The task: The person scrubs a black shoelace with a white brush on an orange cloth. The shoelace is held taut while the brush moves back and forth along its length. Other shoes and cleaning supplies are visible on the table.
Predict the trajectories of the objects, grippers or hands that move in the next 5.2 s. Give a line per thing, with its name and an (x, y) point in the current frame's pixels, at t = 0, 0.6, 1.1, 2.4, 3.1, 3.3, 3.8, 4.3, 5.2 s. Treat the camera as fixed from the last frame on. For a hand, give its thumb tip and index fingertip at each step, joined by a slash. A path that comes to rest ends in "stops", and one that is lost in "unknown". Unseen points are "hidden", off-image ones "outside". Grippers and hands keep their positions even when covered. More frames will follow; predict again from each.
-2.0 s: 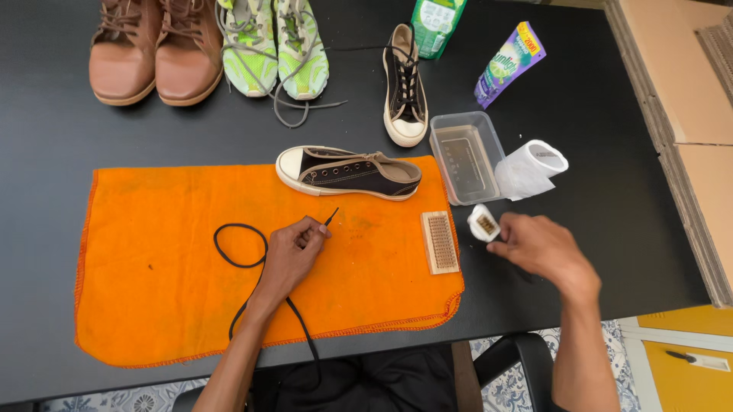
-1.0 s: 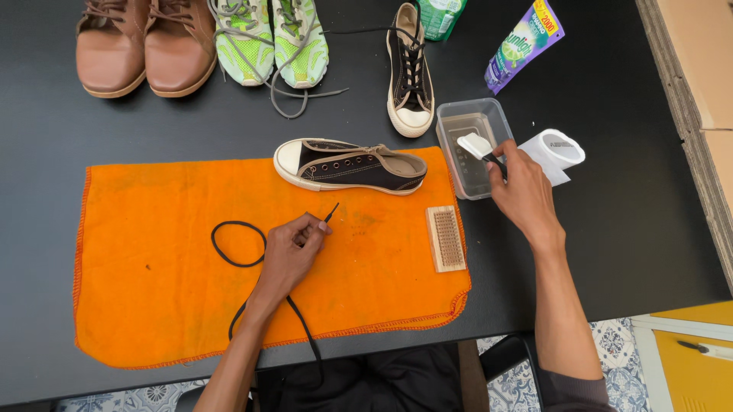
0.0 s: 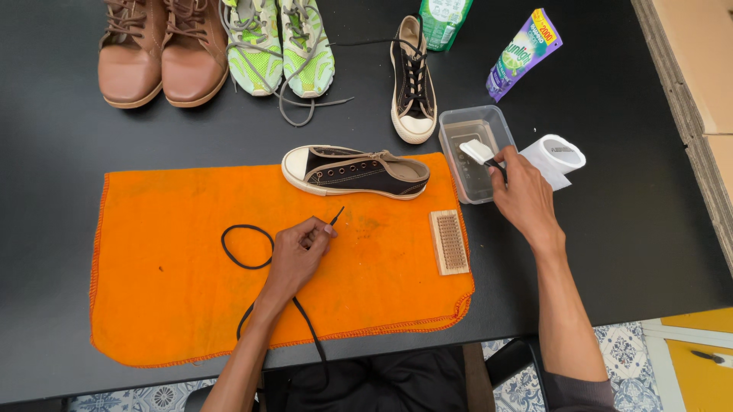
white brush with black handle: (486, 158) (489, 152) (491, 155) (491, 156) (381, 208) (368, 216) (365, 218) (378, 204) (372, 214)
left hand: (326, 226)/(334, 238) (327, 226)/(334, 239) (326, 225)/(334, 238) (326, 224)/(335, 235) (345, 223)/(354, 217) (341, 221)/(349, 216) (344, 225)/(355, 219) stops
right hand: (494, 171)/(495, 164) (497, 167)/(498, 157) (501, 170)/(501, 162) (502, 168)/(502, 162) (394, 214)/(389, 216) (378, 223)/(376, 228) (373, 226)/(377, 227) (386, 215)/(390, 215) (380, 226)/(381, 223)

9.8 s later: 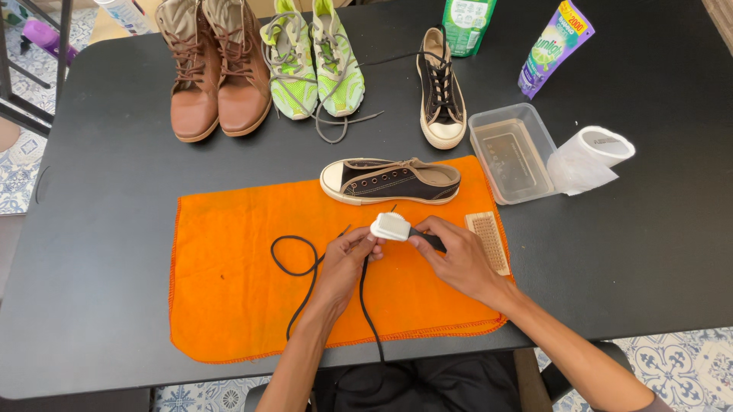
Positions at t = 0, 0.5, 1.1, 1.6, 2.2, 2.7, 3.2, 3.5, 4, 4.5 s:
white brush with black handle: (402, 230) (415, 216) (401, 231) (408, 222) (402, 231) (409, 222) (403, 231) (407, 224) (399, 234) (402, 231)
right hand: (409, 237)/(412, 232) (422, 229)/(427, 224) (410, 238)/(413, 235) (417, 232)/(420, 229) (410, 239)/(412, 236) (419, 230)/(419, 228) (410, 239)/(415, 233) (416, 235)/(419, 229) (407, 241)/(411, 236) (409, 239)/(414, 234)

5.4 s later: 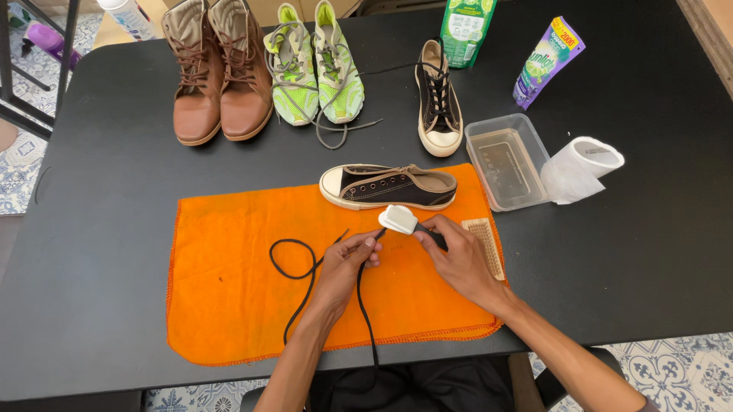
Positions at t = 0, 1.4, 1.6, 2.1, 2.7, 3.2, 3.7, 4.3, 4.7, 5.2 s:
white brush with black handle: (410, 224) (406, 226) (396, 239) (411, 224) (409, 215) (411, 225) (405, 240) (409, 237) (408, 240) (403, 245)
left hand: (372, 240)/(380, 233) (370, 239)/(378, 232) (371, 241)/(379, 235) (370, 241)/(378, 232) (396, 256)/(400, 247) (383, 255)/(387, 248) (380, 257)/(384, 247) stops
right hand: (416, 236)/(419, 229) (414, 240)/(418, 235) (405, 251)/(408, 243) (418, 236)/(422, 234) (396, 238)/(401, 239) (416, 238)/(414, 244) (410, 252)/(412, 255) (415, 246)/(418, 251) (415, 249)/(416, 253) (409, 252)/(412, 256)

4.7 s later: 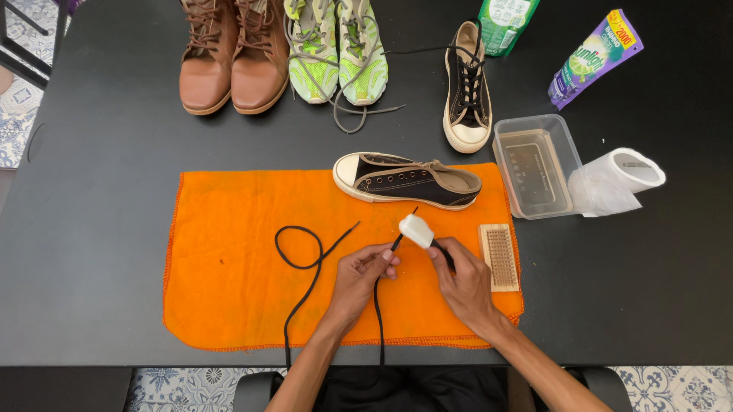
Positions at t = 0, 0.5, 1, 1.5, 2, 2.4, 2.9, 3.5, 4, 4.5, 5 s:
white brush with black handle: (424, 238) (419, 243) (434, 232) (424, 242) (417, 243) (424, 236) (419, 248) (426, 236) (430, 236) (441, 229) (423, 244)
left hand: (392, 253)/(396, 244) (389, 253)/(394, 241) (387, 253)/(394, 242) (388, 254)/(395, 241) (389, 253)/(394, 241) (389, 253)/(396, 241) (390, 254)/(397, 244) (391, 253)/(398, 245) (391, 254)/(398, 243) (413, 272)/(418, 261) (396, 257)/(402, 249)

